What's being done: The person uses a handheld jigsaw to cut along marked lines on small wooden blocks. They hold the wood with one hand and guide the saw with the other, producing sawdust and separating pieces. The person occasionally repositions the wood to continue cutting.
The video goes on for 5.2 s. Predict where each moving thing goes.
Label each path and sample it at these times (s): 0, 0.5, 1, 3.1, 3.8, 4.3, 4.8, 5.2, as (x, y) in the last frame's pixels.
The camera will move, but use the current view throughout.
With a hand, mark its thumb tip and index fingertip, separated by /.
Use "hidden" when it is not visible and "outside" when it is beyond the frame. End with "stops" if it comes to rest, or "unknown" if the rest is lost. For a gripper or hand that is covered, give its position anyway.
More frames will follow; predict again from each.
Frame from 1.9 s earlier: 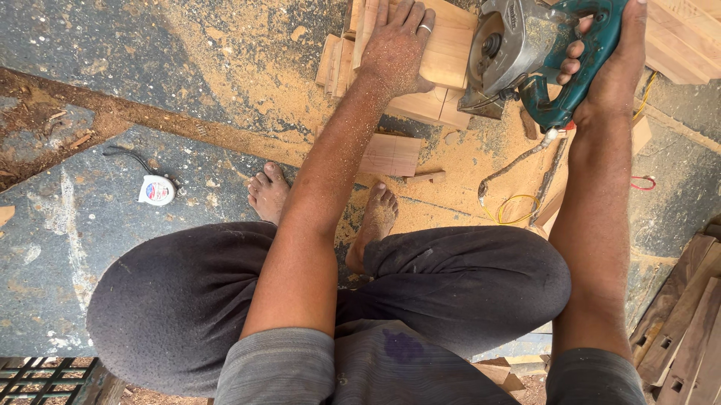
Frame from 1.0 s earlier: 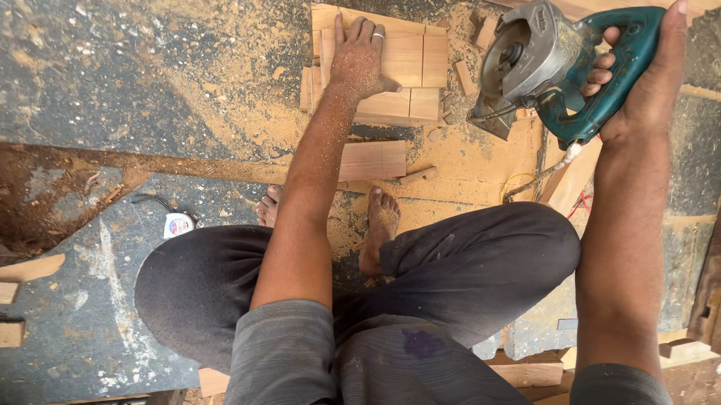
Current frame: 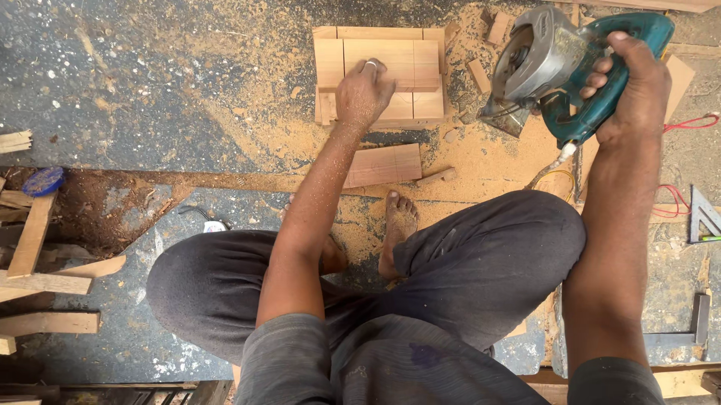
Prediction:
teal and silver handheld power saw: (569, 70) (487, 89) (471, 88) (470, 76) (479, 67) (480, 57) (481, 49) (482, 37)
pale wooden block: (377, 64) (383, 59) (387, 68) (399, 78) (397, 77) (394, 75) stops
left hand: (395, 85)/(383, 70) (388, 98)/(369, 32) (395, 92)/(375, 49) (401, 91)/(385, 75) (402, 92)/(384, 72) (401, 95)/(385, 65) (399, 96)/(383, 60) (397, 97)/(383, 52)
right hand: (622, 34)/(617, 38) (562, 38)/(522, 63) (537, 45)/(499, 66) (532, 27)/(505, 56) (542, 13)/(515, 39) (543, 1)/(520, 27) outside/(519, 14) outside/(521, 7)

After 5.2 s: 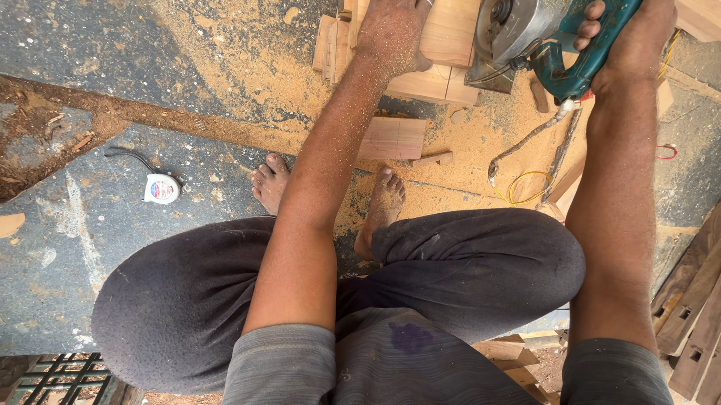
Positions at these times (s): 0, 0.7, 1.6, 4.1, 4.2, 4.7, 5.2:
teal and silver handheld power saw: (550, 25) (626, 74) (615, 120) (549, 94) (550, 90) (554, 78) (556, 63)
pale wooden block: (426, 28) (432, 15) (447, 39) hidden hidden hidden (442, 44)
left hand: (421, 65)/outside (427, 59)/outside (418, 89)/outside unknown
right hand: outside/(611, 4) outside/(690, 60) outside/(662, 107) (658, 76)/(597, 78) (662, 68)/(598, 75) (664, 50)/(606, 67) (667, 33)/(616, 47)

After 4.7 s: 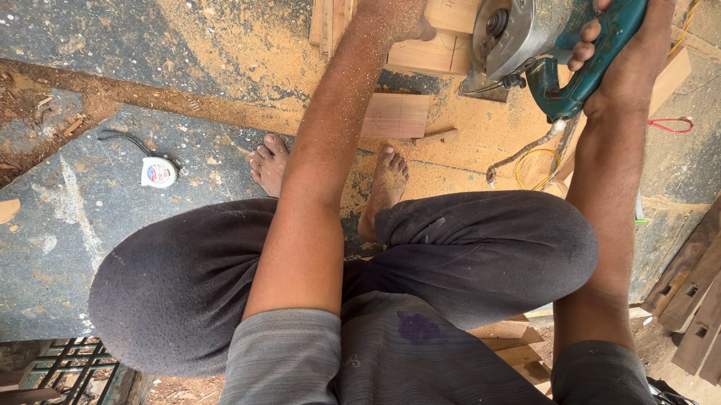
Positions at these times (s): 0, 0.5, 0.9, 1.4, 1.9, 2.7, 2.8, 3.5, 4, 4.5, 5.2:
teal and silver handheld power saw: (550, 37) (553, 21) (556, 8) outside (632, 24) (627, 141) (617, 132) (571, 142) (574, 144) (592, 156) (605, 142)
pale wooden block: hidden (435, 6) (437, 2) outside outside (507, 24) stops
reddish wooden block: (388, 116) (388, 116) (388, 116) (388, 116) (388, 116) (388, 116) (388, 116) (388, 116) (388, 116) (388, 128) outside
right hand: outside/(605, 23) outside/(617, 1) outside outside outside/(714, 15) (670, 175)/(665, 182) (653, 173)/(651, 181) (607, 99)/(605, 104) (611, 113)/(608, 116) (641, 183)/(638, 180) (666, 182)/(644, 171)

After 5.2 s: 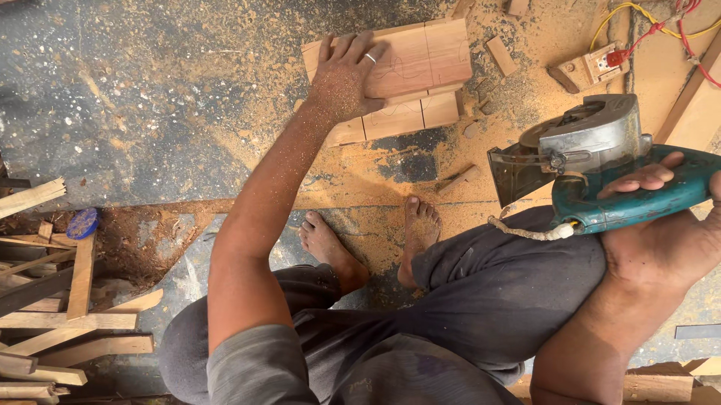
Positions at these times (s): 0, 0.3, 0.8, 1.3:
pale wooden block: (412, 96) (412, 96) (392, 82) (369, 67)
reddish wooden block: (394, 63) (396, 64) (399, 63) (342, 65)
left hand: (383, 109)/(384, 39) (378, 117)/(383, 32) (366, 111)/(384, 30) (360, 79)/(324, 39)

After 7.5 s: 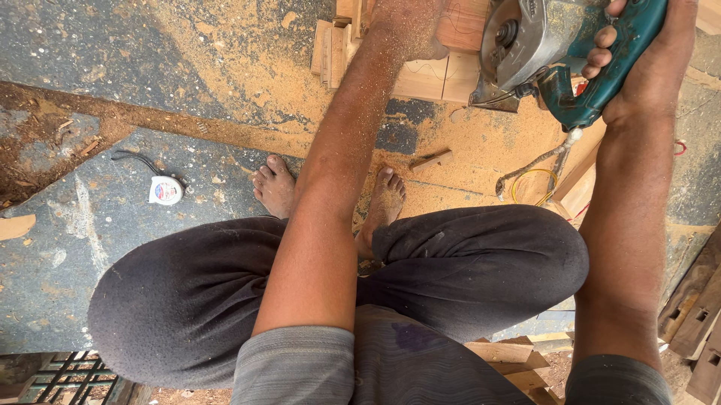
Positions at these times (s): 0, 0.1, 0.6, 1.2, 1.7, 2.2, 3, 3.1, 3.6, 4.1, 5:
teal and silver handheld power saw: (563, 47) (564, 46) (567, 33) (569, 21) (571, 7) outside (679, 110) (660, 114) (587, 106) (568, 102) (563, 84)
pale wooden block: hidden hidden hidden hidden hidden hidden (437, 56) (437, 53) (450, 63) (449, 61) (455, 51)
right hand: (680, 5)/(620, 34) (678, 3)/(619, 32) outside/(625, 15) outside outside outside outside outside/(710, 105) outside/(630, 81) (696, 67)/(609, 75) (694, 54)/(621, 61)

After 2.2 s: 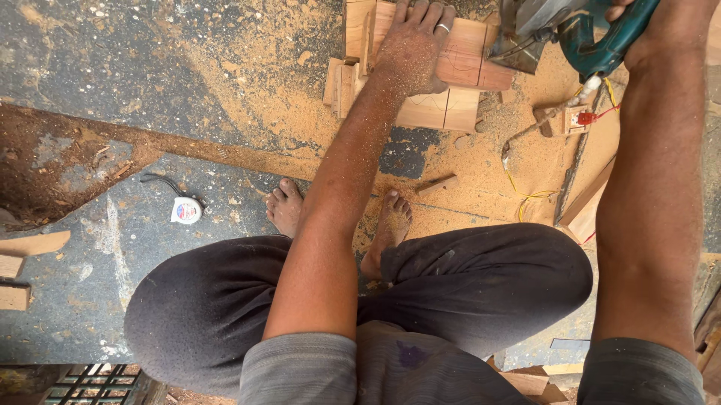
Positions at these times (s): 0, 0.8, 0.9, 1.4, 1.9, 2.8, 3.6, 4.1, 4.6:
teal and silver handheld power saw: (569, 20) (664, 130) (645, 134) (575, 128) (556, 124) (552, 108) (549, 103) (551, 97) (551, 95)
pale wooden block: hidden (438, 85) (437, 82) (449, 91) (448, 89) (454, 81) stops
reddish wooden block: (444, 48) (444, 43) (438, 39) (441, 48) (435, 48) (440, 60) (443, 63) stops
left hand: (435, 88)/(445, 6) (424, 88)/(433, 4) (414, 92)/(436, 4) (435, 95)/(435, 8) (437, 89)/(429, 14) (441, 80)/(425, 51) (443, 80)/(426, 59) stops
right hand: outside outside/(715, 124) outside/(694, 125) (696, 96)/(614, 104) (670, 91)/(594, 99) (668, 79)/(605, 86) (663, 70)/(604, 80) (665, 67)/(604, 80) (664, 63)/(602, 83)

